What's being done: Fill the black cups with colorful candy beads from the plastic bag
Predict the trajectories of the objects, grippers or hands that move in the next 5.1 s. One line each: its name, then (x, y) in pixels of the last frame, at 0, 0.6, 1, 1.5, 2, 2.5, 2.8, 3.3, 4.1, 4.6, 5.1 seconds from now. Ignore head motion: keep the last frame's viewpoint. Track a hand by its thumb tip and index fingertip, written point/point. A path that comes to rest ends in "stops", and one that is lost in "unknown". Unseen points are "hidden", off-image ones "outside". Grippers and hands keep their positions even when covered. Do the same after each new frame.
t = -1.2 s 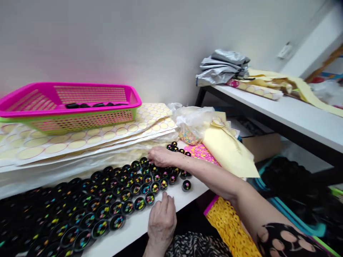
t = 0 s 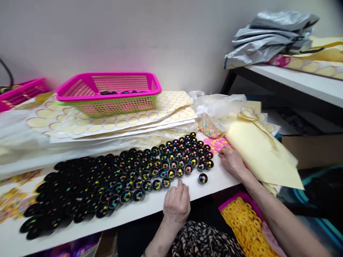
pinch of colorful candy beads: hidden hidden (217, 162) (221, 168) (219, 168) (221, 171) (221, 170) (214, 157) (159, 147) (159, 146) hidden
right hand: (221, 154)/(220, 156) (220, 160)/(220, 163) (218, 163)/(217, 165) (223, 169)/(219, 171) (224, 169)/(218, 172) (226, 175)/(218, 173) (223, 172)/(220, 172) (214, 158)/(213, 162) (161, 147)/(162, 151) (164, 147)/(164, 152) (204, 132)/(204, 134)

